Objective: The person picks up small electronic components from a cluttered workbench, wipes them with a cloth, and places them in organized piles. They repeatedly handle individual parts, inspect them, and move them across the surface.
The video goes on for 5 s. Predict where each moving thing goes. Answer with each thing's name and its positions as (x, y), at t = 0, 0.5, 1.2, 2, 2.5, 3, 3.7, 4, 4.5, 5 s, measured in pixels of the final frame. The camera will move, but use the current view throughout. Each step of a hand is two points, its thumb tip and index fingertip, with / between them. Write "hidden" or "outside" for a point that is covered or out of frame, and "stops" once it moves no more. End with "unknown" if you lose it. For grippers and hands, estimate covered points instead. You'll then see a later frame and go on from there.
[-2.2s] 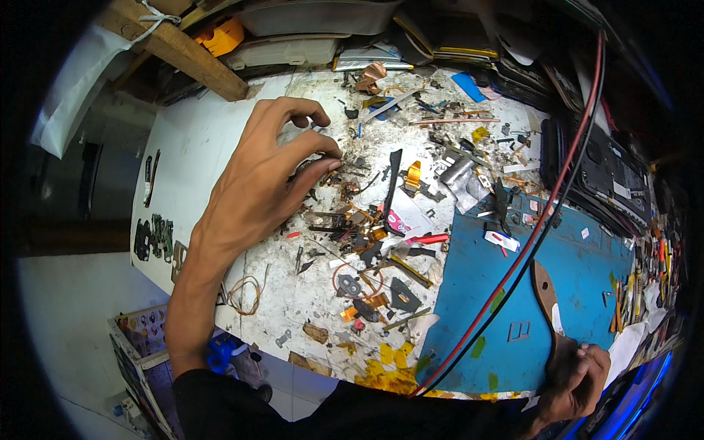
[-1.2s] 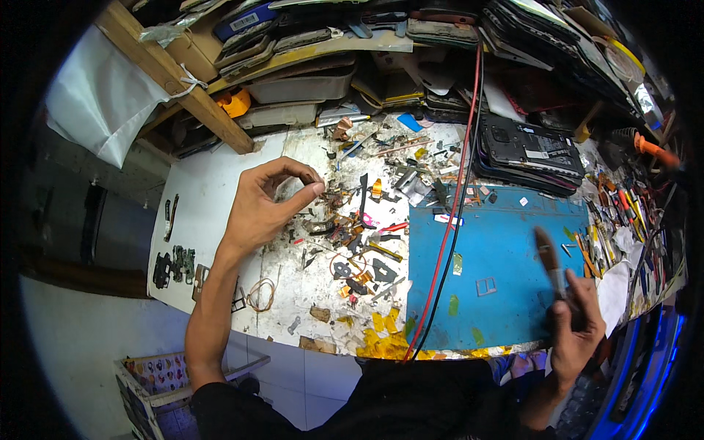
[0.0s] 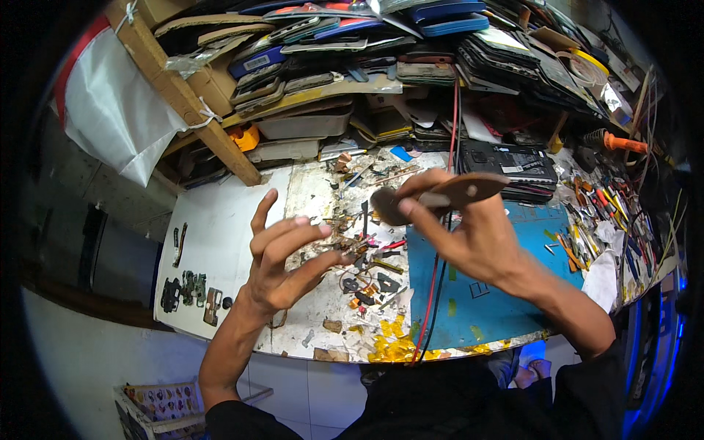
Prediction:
wooden-handled paintbrush: (427, 200) (408, 192) (442, 187) (386, 257) stops
small circuit board piece: (355, 256) (337, 260) (326, 212) (347, 241) (350, 242) (297, 190) (348, 222) (341, 218) (341, 220) (355, 224)
left hand: (343, 260)/(337, 258) (325, 256)/(318, 259) (321, 216)/(311, 214) (334, 241)/(319, 228) (330, 243)/(333, 239) (294, 196)/(290, 195) (343, 234)/(338, 220) (326, 226)/(326, 215) (332, 229)/(328, 223) (349, 242)/(346, 210)
right hand: (403, 214)/(401, 199) (388, 208)/(390, 196) (416, 197)/(417, 187) (375, 265)/(372, 235) (380, 245)/(391, 230) (598, 247)/(600, 242) (429, 317)/(427, 282) (408, 311)/(405, 262) (410, 232)/(406, 210) (370, 225)/(362, 195)

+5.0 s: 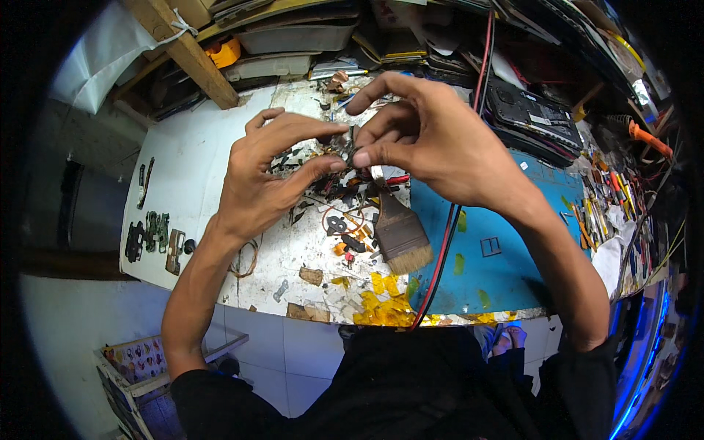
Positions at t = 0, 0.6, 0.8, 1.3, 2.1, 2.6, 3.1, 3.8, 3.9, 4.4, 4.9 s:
wooden-handled paintbrush: (386, 198) (384, 198) (376, 197) (440, 124) (438, 113) (435, 115) (434, 112) (455, 103) (448, 109) (436, 107) (393, 148)
small circuit board piece: (349, 150) (345, 157) (336, 153) (329, 183) (330, 145) (329, 148) (329, 154) (360, 145) (360, 143) (198, 105) (160, 238)
left hand: (339, 172)/(339, 131) (333, 163)/(333, 138) (329, 157)/(328, 131) (330, 182)/(331, 161) (320, 147)/(309, 149) (320, 151)/(325, 130) (321, 147)/(318, 142) (345, 155)/(346, 137) (344, 155)/(345, 136) (174, 126)/(154, 104) (156, 245)/(152, 235)
right hand: (368, 152)/(361, 115) (384, 242)/(407, 196) (393, 213)/(405, 175) (380, 141)/(406, 108) (382, 130)/(391, 98) (385, 131)/(390, 107) (392, 124)/(397, 104) (412, 101)/(411, 87) (404, 112)/(404, 96) (409, 122)/(410, 109) (397, 154)/(395, 128)

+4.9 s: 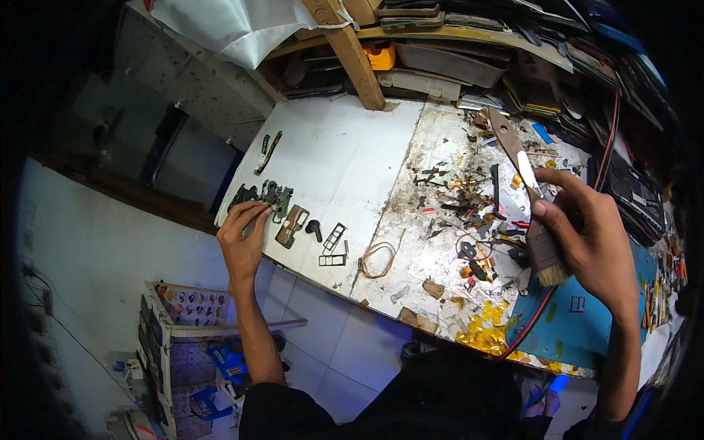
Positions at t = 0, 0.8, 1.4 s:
wooden-handled paintbrush: (532, 198) (570, 201) (569, 207)
left hand: (267, 212)/(265, 202) (439, 220)/(444, 191) (459, 188)/(466, 169)
right hand: (535, 204)/(535, 180) (567, 214)/(575, 172) (569, 227)/(574, 184)

